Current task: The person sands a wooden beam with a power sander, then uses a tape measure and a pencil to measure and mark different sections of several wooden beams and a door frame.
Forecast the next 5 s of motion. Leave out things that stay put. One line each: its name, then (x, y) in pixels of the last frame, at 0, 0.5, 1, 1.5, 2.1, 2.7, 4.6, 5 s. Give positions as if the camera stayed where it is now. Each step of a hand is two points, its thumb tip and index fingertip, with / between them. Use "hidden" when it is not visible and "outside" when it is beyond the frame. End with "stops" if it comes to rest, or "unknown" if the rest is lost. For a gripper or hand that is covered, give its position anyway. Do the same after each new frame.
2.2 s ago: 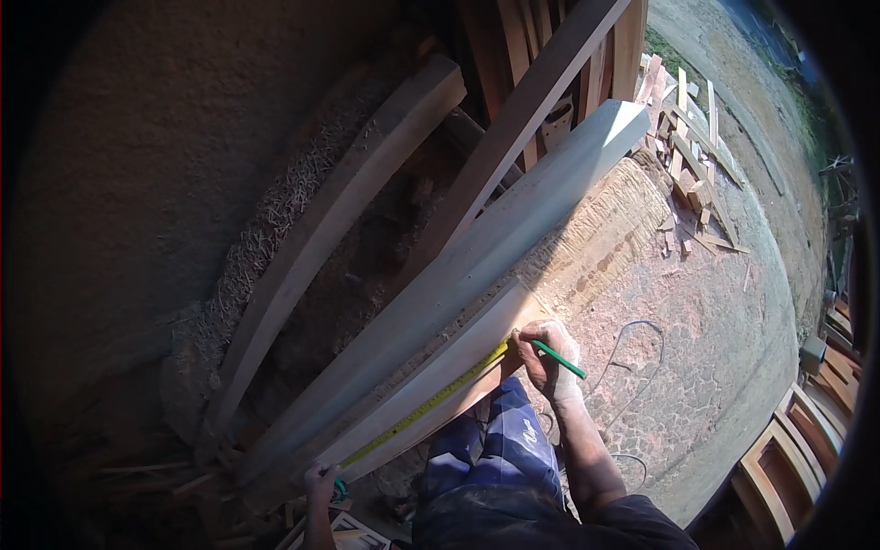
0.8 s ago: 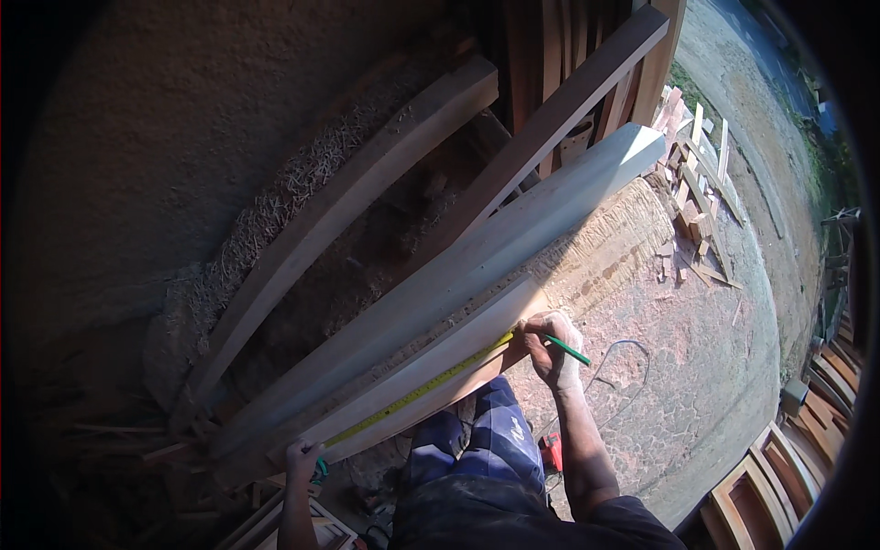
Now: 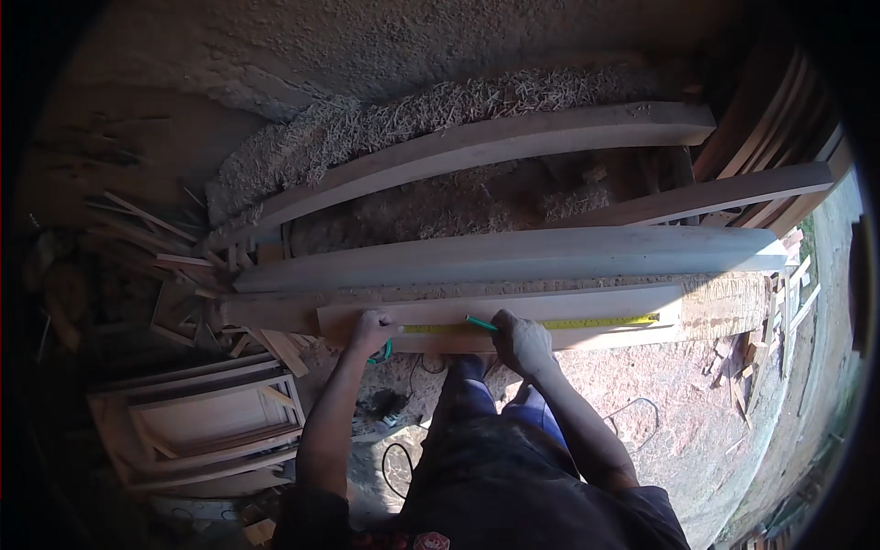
green tape measure with yellow blade: (461, 329) (463, 324) (462, 322) (418, 323) stops
green pencil: (483, 323) (496, 301) (516, 293) (529, 288) (538, 283) (360, 314) (370, 306) (365, 307)
left hand: (400, 329)/(388, 330) (412, 325)/(403, 325) (406, 323)/(400, 319) (341, 323)/(334, 322) (343, 321)/(336, 320) (343, 321)/(338, 318) stops
right hand: (502, 332)/(504, 325) (498, 319)/(510, 312) (509, 320)/(520, 310) (520, 320)/(534, 306) (526, 318)/(544, 305) (338, 306)/(349, 317) (349, 312)/(356, 314) (346, 314)/(352, 314)

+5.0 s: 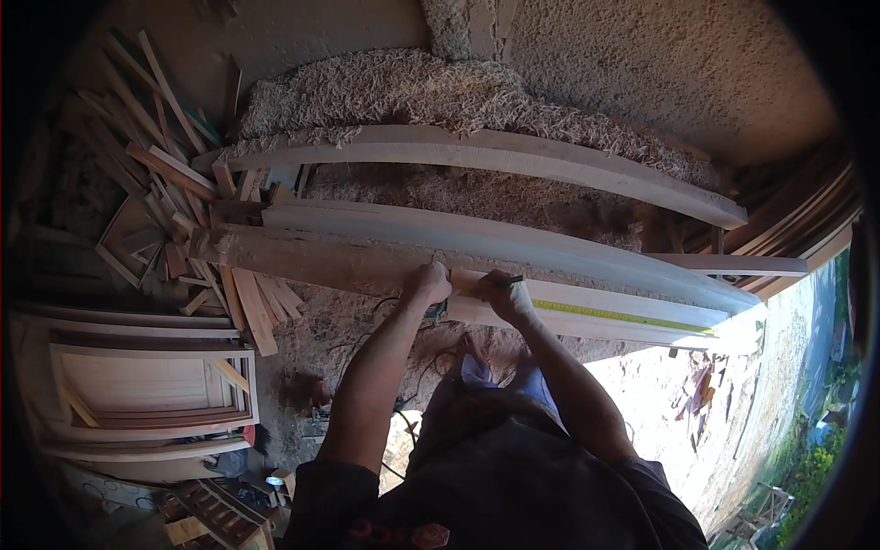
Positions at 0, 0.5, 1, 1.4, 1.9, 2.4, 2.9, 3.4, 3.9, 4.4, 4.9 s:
green tape measure with yellow blade: (564, 308) (565, 308) (565, 308) (565, 308) (564, 307) (581, 310) (563, 308) (575, 320) (624, 332) (657, 324) (656, 322)
green pencil: (512, 280) (516, 286) (514, 284) (515, 283) (514, 283) (551, 309) (591, 347) (666, 332) (711, 350) (723, 334) (723, 332)
left hand: (453, 292)/(447, 283) (451, 290)/(446, 284) (453, 291)/(446, 284) (453, 290)/(447, 283) (450, 289)/(445, 283) (453, 290)/(445, 289) (452, 291)/(439, 289) (438, 287)/(424, 283) (493, 303)/(481, 302) (561, 305)/(549, 303) (556, 304)/(544, 301)
right hand: (483, 284)/(482, 286) (489, 287)/(489, 287) (487, 286)/(488, 289) (488, 286)/(488, 289) (487, 285)/(489, 289) (534, 295)/(522, 307) (584, 334)/(567, 343) (654, 328)/(653, 340) (701, 339)/(701, 339) (712, 332)/(714, 332) (712, 330)/(713, 329)

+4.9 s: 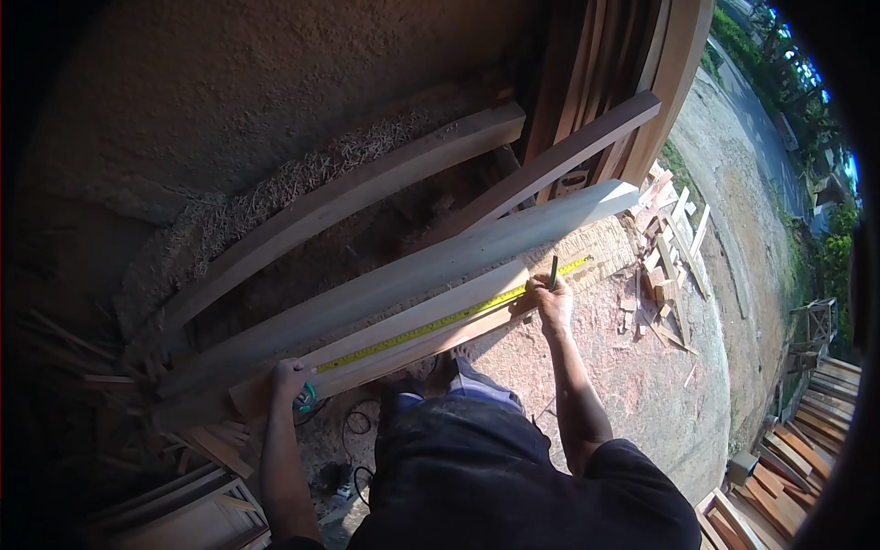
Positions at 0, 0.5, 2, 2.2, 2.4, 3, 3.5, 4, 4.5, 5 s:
green pencil: (554, 271) (555, 271) (558, 264) (541, 271) (535, 271) stops
right hand: (532, 281)/(535, 276) (534, 281)/(537, 275) (551, 247)/(527, 271) (515, 266)/(511, 279) (510, 283)/(511, 278) (518, 284)/(512, 278) stops

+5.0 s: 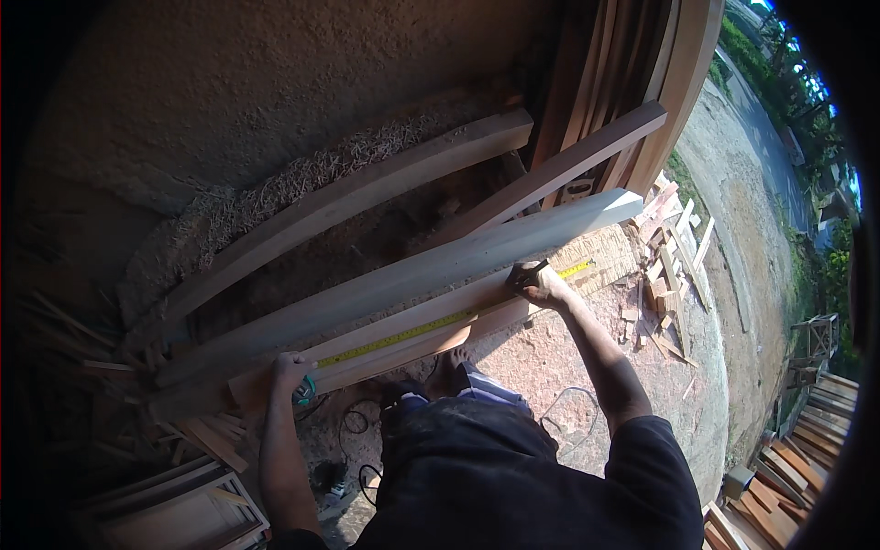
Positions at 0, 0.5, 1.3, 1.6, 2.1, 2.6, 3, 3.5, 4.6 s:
green tape measure with yellow blade: (426, 327) (425, 338) (445, 236) (485, 266) (611, 194) (617, 200) (618, 189) (618, 191) (523, 234)
green pencil: (535, 269) (520, 301) (478, 301) (522, 293) (630, 213) (636, 228) (639, 221) (638, 228) (559, 268)
left hand: (313, 366)/(302, 371) (324, 369)/(319, 371) (446, 278)/(452, 288) (450, 271)/(452, 273) (470, 298)/(455, 289) (474, 298)/(458, 290) (474, 298)/(458, 289) (475, 298)/(459, 290) (498, 284)/(499, 276)
right hand: (520, 288)/(514, 283) (505, 300)/(493, 316) (459, 304)/(448, 294) (508, 306)/(502, 315) (624, 228)/(625, 242) (635, 236)/(636, 232) (646, 233)/(648, 230) (643, 237)/(648, 230) (547, 280)/(545, 293)

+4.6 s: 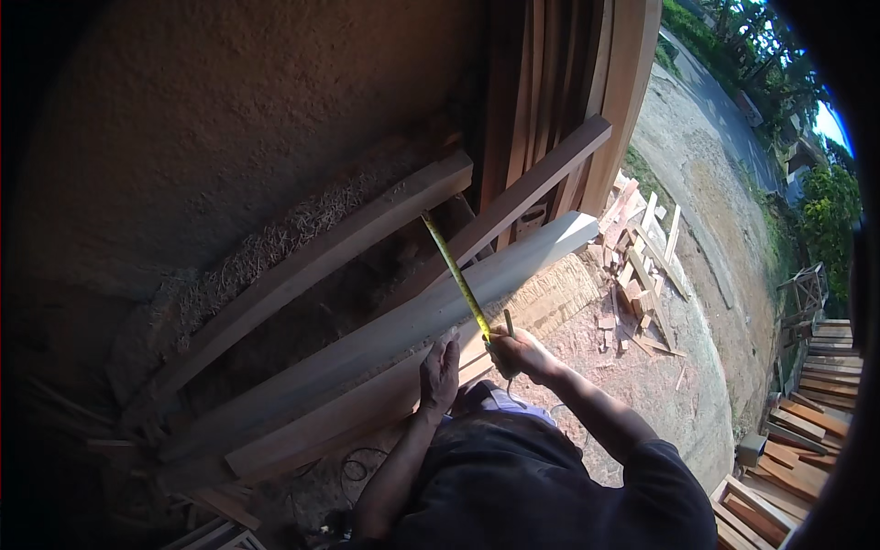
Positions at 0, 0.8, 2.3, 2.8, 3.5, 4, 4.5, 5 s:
green tape measure with yellow blade: (467, 296) (444, 373) (452, 367) (453, 364) (451, 365) (449, 366) (454, 361) (453, 360)
left hand: (452, 347)/(453, 336) (423, 392)/(419, 402) (435, 376)/(415, 385) (434, 373)/(414, 380) (436, 371)/(412, 377) (434, 371)/(413, 376) (438, 367)/(416, 374) (439, 364)/(411, 371)
right hand: (498, 337)/(499, 349) (492, 332)/(487, 330) (493, 337)/(494, 338) (495, 329)/(497, 332) (488, 333)/(493, 335) stops

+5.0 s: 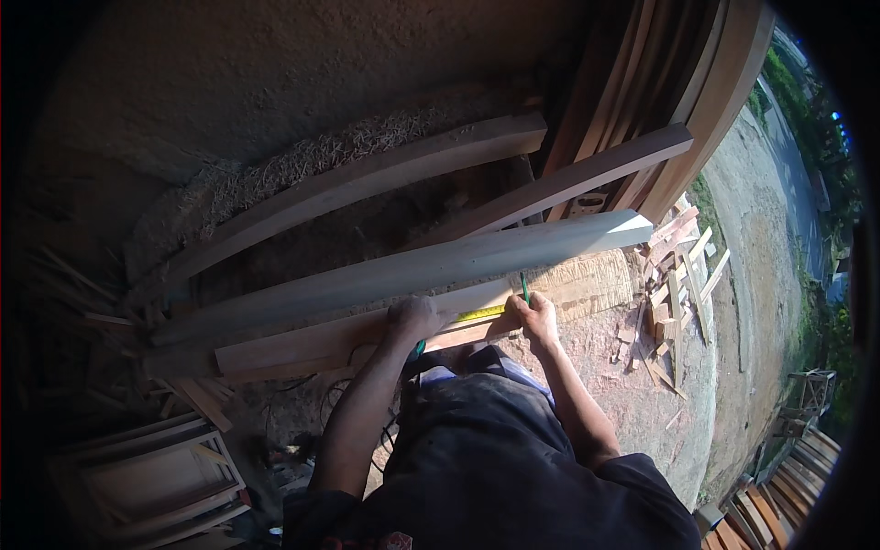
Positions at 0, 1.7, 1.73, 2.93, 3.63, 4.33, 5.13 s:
green tape measure with yellow blade: (472, 315) (420, 347) (420, 347) (420, 347) (421, 347) (474, 313) (462, 316)
green pencil: (525, 289) (516, 293) (515, 293) (514, 290) (522, 284) (548, 309) (536, 322)
right hand: (514, 299)/(516, 305) (499, 301)/(493, 299) (500, 302)/(493, 299) (500, 306)/(492, 298) (500, 295)/(494, 291) (522, 303)/(524, 291) (521, 309)/(516, 296)

